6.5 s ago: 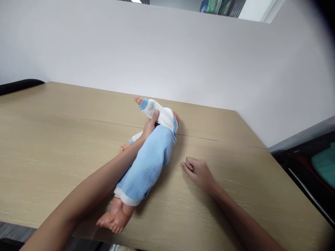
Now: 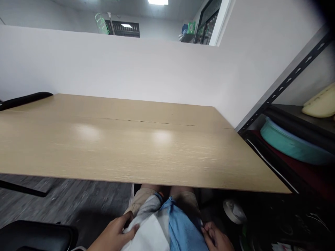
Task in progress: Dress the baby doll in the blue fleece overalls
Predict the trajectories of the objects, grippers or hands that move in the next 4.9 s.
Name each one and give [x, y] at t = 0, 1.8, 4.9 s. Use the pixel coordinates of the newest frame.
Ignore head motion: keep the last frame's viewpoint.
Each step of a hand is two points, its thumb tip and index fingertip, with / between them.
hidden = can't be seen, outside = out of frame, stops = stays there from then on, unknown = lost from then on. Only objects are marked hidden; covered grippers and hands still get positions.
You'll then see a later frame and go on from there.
baby doll in white outfit: [152, 231] hidden [160, 151]
blue fleece overalls: [183, 229] [181, 197] hidden
right hand: [201, 227]/[203, 233] [181, 211]/[176, 200] [176, 132]/[171, 135]

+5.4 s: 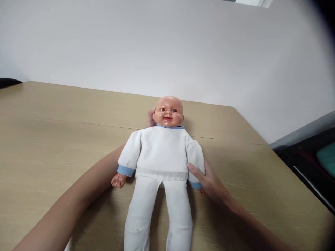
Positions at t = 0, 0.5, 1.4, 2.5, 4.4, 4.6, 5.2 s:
baby doll in white outfit: [162, 167] [164, 153] [164, 151] [161, 152] stops
left hand: [154, 106]/[172, 107] [161, 105]/[170, 110] [164, 106]/[173, 113] [163, 107]/[172, 115] outside outside unknown
right hand: [188, 164]/[188, 155] [191, 166]/[193, 155] [192, 167]/[195, 156] [192, 166]/[194, 156] outside outside unknown

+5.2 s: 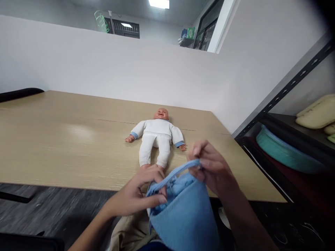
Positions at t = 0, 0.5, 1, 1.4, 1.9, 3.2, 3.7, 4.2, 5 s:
blue fleece overalls: [182, 209] [158, 158] [177, 132] [175, 118] [158, 124] [159, 126] [162, 129] [160, 145] [159, 158]
left hand: [167, 202]/[164, 201] [184, 109]/[175, 112] [162, 120]/[163, 122] [163, 127]/[170, 112] [159, 98]/[158, 108] unknown
right hand: [198, 161]/[196, 157] [166, 154]/[164, 140] [184, 94]/[186, 100] [185, 89]/[185, 93] [175, 126]/[172, 124] [168, 122]/[160, 121] [169, 135]/[155, 130] [168, 152]/[154, 157] [159, 157]/[156, 155]

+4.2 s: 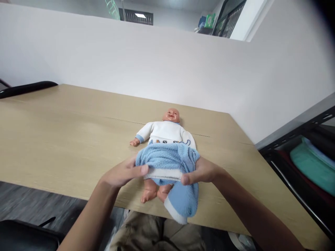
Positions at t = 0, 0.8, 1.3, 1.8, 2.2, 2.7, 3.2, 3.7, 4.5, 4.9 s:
blue fleece overalls: [170, 167] [166, 172] [168, 165] [156, 176] [153, 177] [154, 175] [157, 165] [163, 162] [169, 165] [169, 168]
left hand: [150, 168]/[160, 169] [156, 168]/[157, 159] [159, 161]/[160, 154] [147, 176]/[147, 174] [143, 175]/[143, 174] [144, 176]/[145, 175] [144, 163]/[144, 160] [147, 155]/[149, 148] [175, 155]/[170, 147] [177, 158]/[178, 153]
right hand: [181, 186]/[160, 182] [166, 172]/[163, 168] [168, 160]/[167, 158] [156, 175]/[155, 175] [156, 178]/[147, 166] [155, 178]/[146, 171] [161, 167]/[155, 156] [172, 160]/[171, 149] [181, 156]/[178, 150] [179, 170]/[178, 169]

